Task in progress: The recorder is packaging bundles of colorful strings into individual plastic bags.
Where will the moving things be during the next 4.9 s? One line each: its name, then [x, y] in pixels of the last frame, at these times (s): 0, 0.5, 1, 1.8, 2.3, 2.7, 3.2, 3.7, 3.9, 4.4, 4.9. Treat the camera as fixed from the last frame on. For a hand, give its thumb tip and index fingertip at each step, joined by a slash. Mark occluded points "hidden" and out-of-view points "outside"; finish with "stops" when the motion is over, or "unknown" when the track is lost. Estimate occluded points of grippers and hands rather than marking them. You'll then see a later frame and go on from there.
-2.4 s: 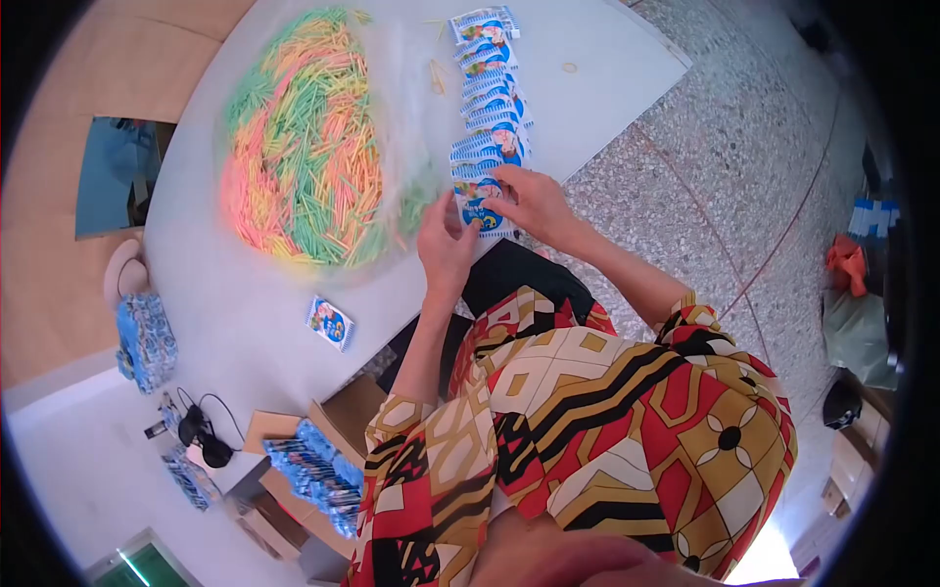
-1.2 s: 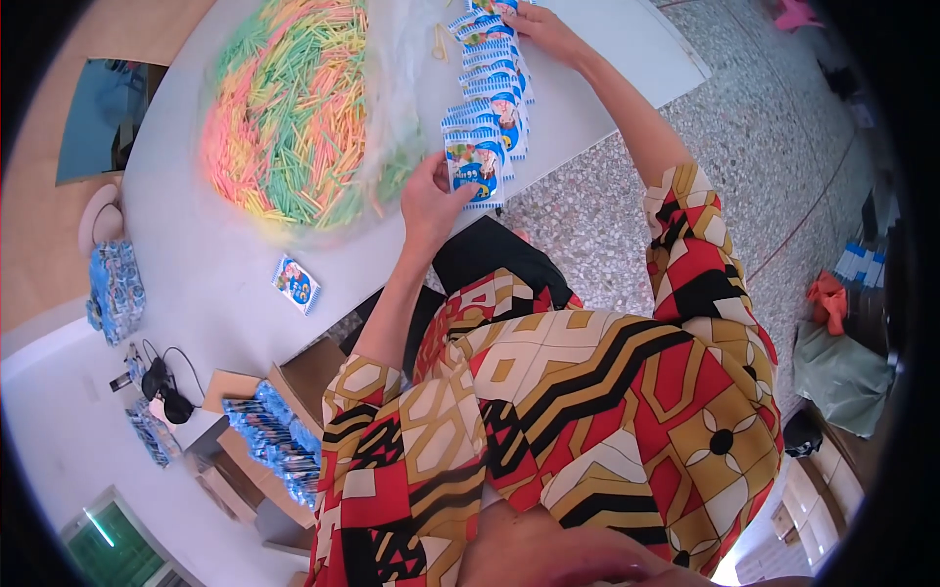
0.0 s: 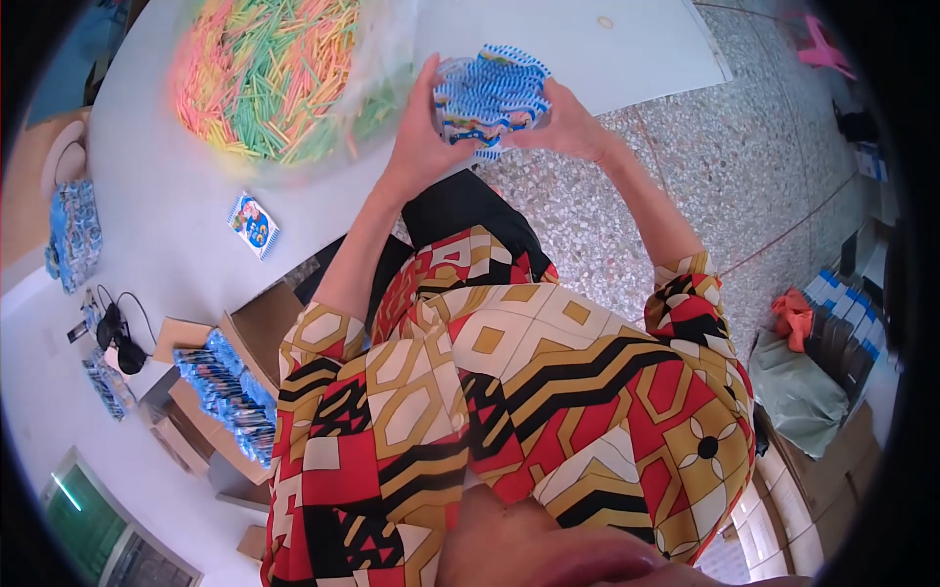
large batch of filled blue packets: [491, 98] [499, 114] [472, 92] [515, 70] [260, 252] [214, 387] [192, 358] [198, 351] [201, 351] [200, 372] [200, 372]
stack of empty blue-and-white bags: [254, 225] [254, 225] [254, 225] [254, 225] [254, 225] [254, 225] [254, 225] [254, 225] [254, 225] [254, 225] [271, 211]
left hand: [473, 135]/[433, 58] [523, 159]/[472, 59] [418, 84]/[428, 40] [530, 129]/[473, 54] [303, 294]/[240, 256] [230, 390]/[213, 373] [208, 366]/[194, 374] [207, 350]/[190, 357] [205, 349]/[189, 357] [222, 293]/[194, 287] [284, 228]/[255, 231]
right hand: [502, 148]/[500, 77] [487, 161]/[500, 77] [474, 137]/[479, 54] [497, 106]/[497, 66] [311, 263]/[277, 223] [242, 388]/[210, 365] [216, 358]/[200, 321] [228, 357]/[209, 325] [221, 344]/[193, 322] [298, 203]/[278, 189] [264, 202]/[244, 185]

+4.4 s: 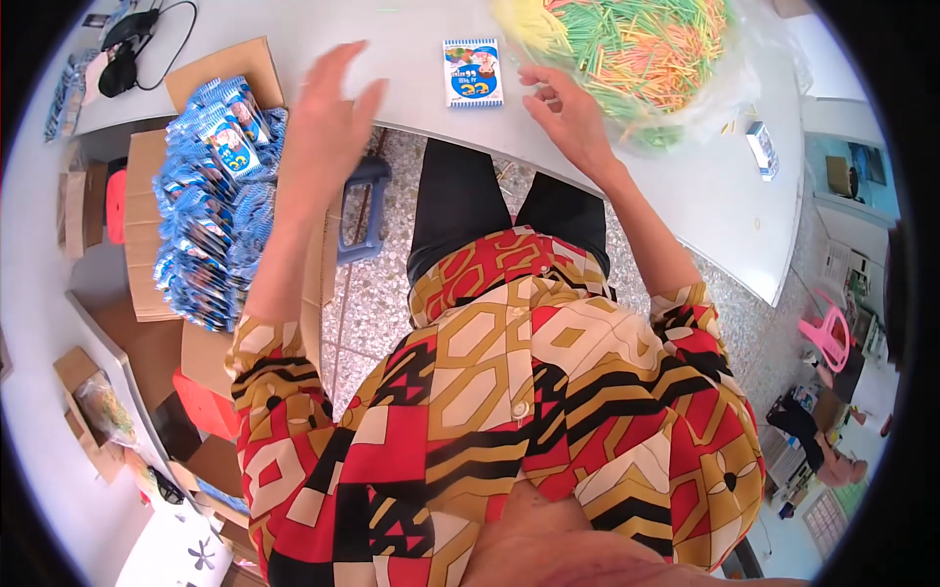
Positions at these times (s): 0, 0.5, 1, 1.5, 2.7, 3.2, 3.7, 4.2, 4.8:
stack of empty blue-and-white bags: [473, 73] [460, 76] [470, 101] [523, 111] [515, 104] [513, 95] [501, 95] [509, 101] [512, 97]
left hand: [378, 83]/[356, 45] [454, 99]/[425, 72] [487, 106]/[477, 78] [540, 102]/[552, 106] [523, 98]/[531, 92] [527, 95]/[529, 83] [517, 96]/[516, 86] [525, 103]/[522, 85] [502, 83]/[503, 76]
right hand: [526, 102]/[523, 75] [465, 63]/[464, 34] [485, 85]/[476, 73] [532, 88]/[533, 85] [526, 81]/[520, 54] [533, 84]/[536, 80] [517, 76]/[517, 48] [530, 76]/[532, 63] [522, 66]/[521, 57]

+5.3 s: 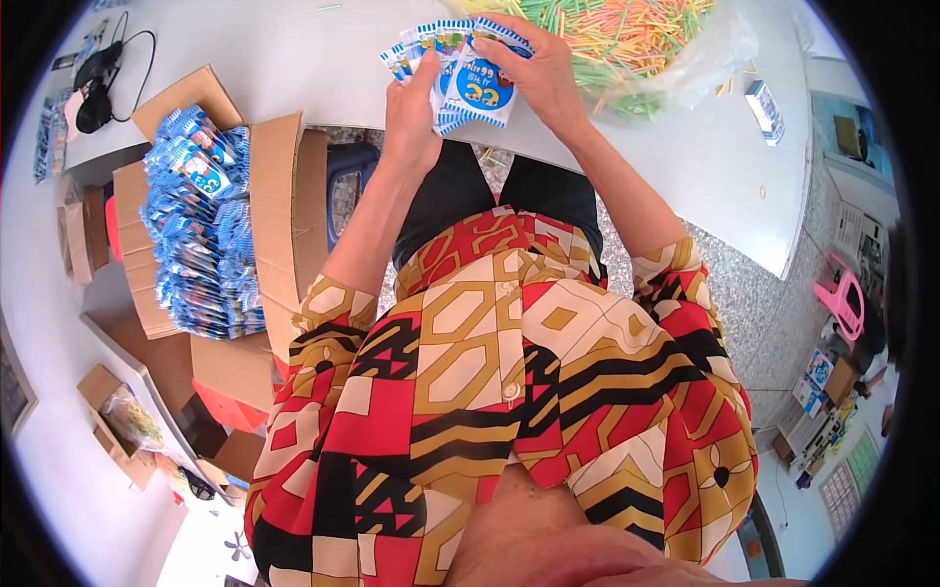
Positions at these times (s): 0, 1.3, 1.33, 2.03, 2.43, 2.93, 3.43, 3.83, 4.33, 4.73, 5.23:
stack of empty blue-and-white bags: [476, 76] [506, 66] [515, 65] [563, 83] [576, 89] [563, 94] [580, 77] [560, 66] [546, 68] [536, 61] [530, 69]
small fan of empty blue-and-white bags: [413, 65] [410, 60] [424, 42] stops
left hand: [431, 53]/[450, 48] [396, 34]/[358, 14] [411, 31]/[376, 6] [557, 74]/[577, 62] [583, 82]/[599, 84] [579, 74]/[589, 75] [596, 71]/[605, 75] [585, 76]/[585, 66] [565, 81]/[569, 69] [560, 79]/[556, 58] [545, 84]/[542, 67]
right hand: [475, 47]/[472, 24] [523, 40]/[531, 27] [534, 43]/[542, 27] [589, 58]/[599, 43] [585, 59]/[595, 45] [565, 66]/[562, 53] [595, 65]/[588, 54] [591, 71]/[598, 65] [589, 68]/[593, 62] [594, 68]/[603, 33] [570, 94]/[573, 79]

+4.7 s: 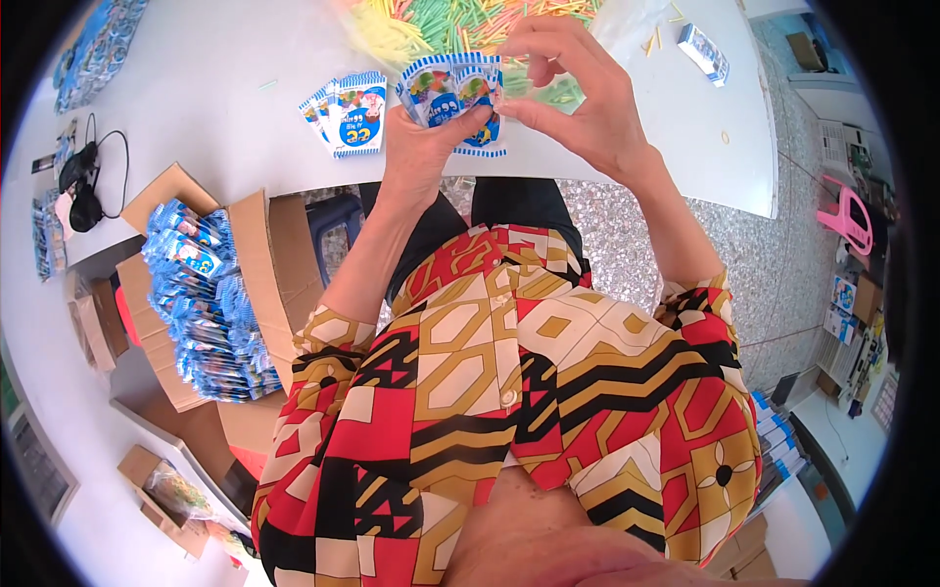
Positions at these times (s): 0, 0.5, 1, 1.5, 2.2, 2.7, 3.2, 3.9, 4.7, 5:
stack of empty blue-and-white bags: [452, 103] [452, 111] [467, 120] [461, 95] [426, 78] [425, 78] [426, 75] [424, 66] [486, 69] [486, 77]
left hand: [486, 111]/[476, 88] [475, 120]/[467, 102] [488, 136]/[482, 110] [481, 108]/[473, 86] [441, 85]/[426, 67] [440, 89]/[425, 63] [445, 81]/[435, 63] [429, 75]/[421, 63] [511, 88]/[503, 66] [512, 93]/[502, 72]
right hand: [514, 89]/[509, 45] [502, 125]/[498, 109] [509, 132]/[509, 124] [500, 89]/[505, 82] outside outside outside outside [552, 58]/[543, 42] [551, 84]/[542, 72]

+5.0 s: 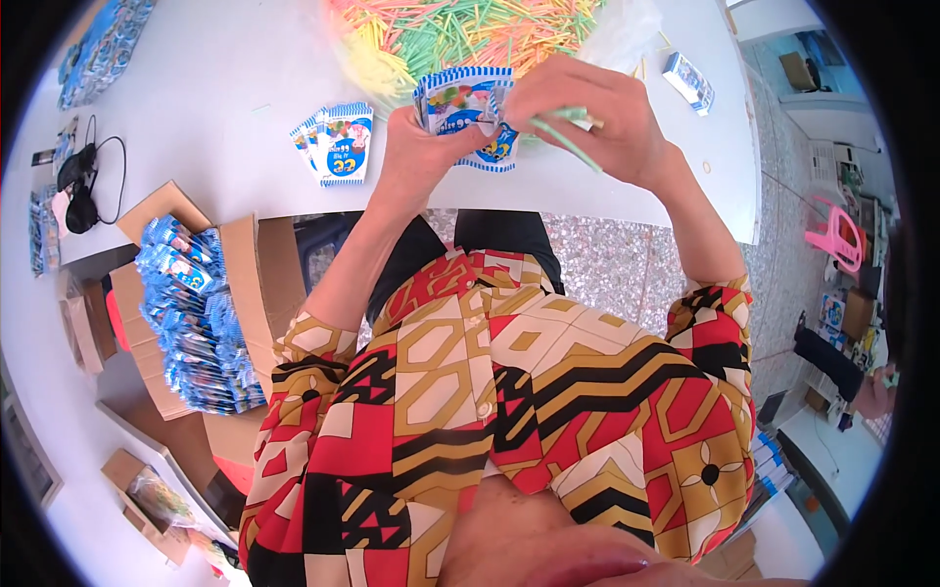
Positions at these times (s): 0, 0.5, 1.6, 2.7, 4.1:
stack of empty blue-and-white bags: [464, 113] [486, 108] [483, 87] [480, 85] [541, 124]
small bunch of colorful strings: [564, 132] [566, 62] [535, 57] [538, 77] hidden
single blue-and-white bag: [496, 138] [518, 130] [520, 112] [538, 110] [622, 103]
left hand: [491, 128]/[484, 104] [508, 127]/[506, 105] [512, 111]/[503, 81] [521, 109]/[513, 81] [560, 135]/[559, 119]
right hand: [528, 123]/[518, 113] [538, 79]/[529, 70] [579, 40]/[574, 33] [558, 87]/[550, 74] [656, 105]/[654, 91]

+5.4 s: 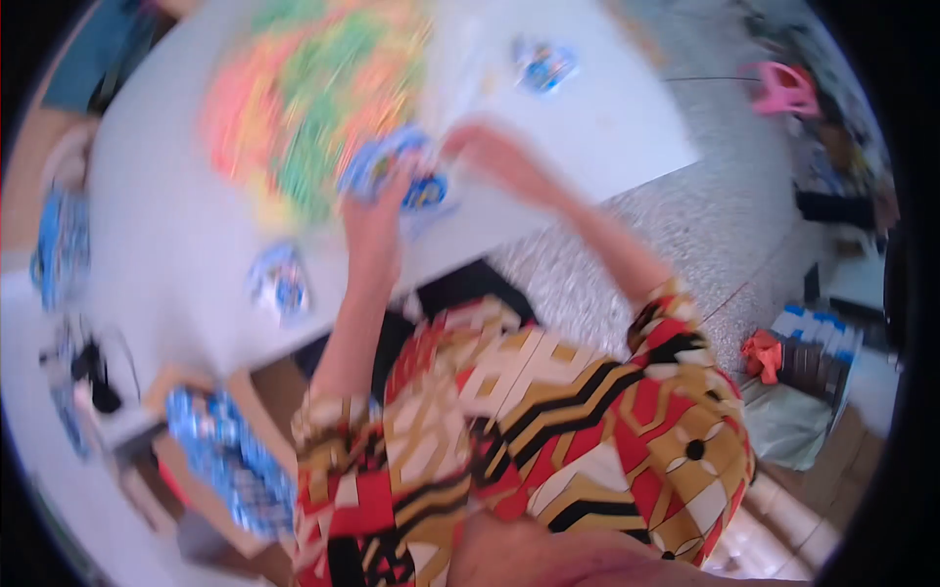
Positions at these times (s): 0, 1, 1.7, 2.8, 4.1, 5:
stack of empty blue-and-white bags: [394, 170] [378, 147] [407, 179] [361, 228] [350, 229] [333, 234]
left hand: [405, 166]/[394, 148] [376, 124]/[380, 109] [415, 164]/[407, 139] [397, 222]/[378, 199] [377, 235]/[355, 214] [357, 237]/[337, 218]
right hand: [464, 154]/[455, 140] [414, 133]/[430, 106] [422, 137]/[415, 136] [401, 213]/[380, 182] [386, 123]/[380, 115] [370, 100]/[358, 76]

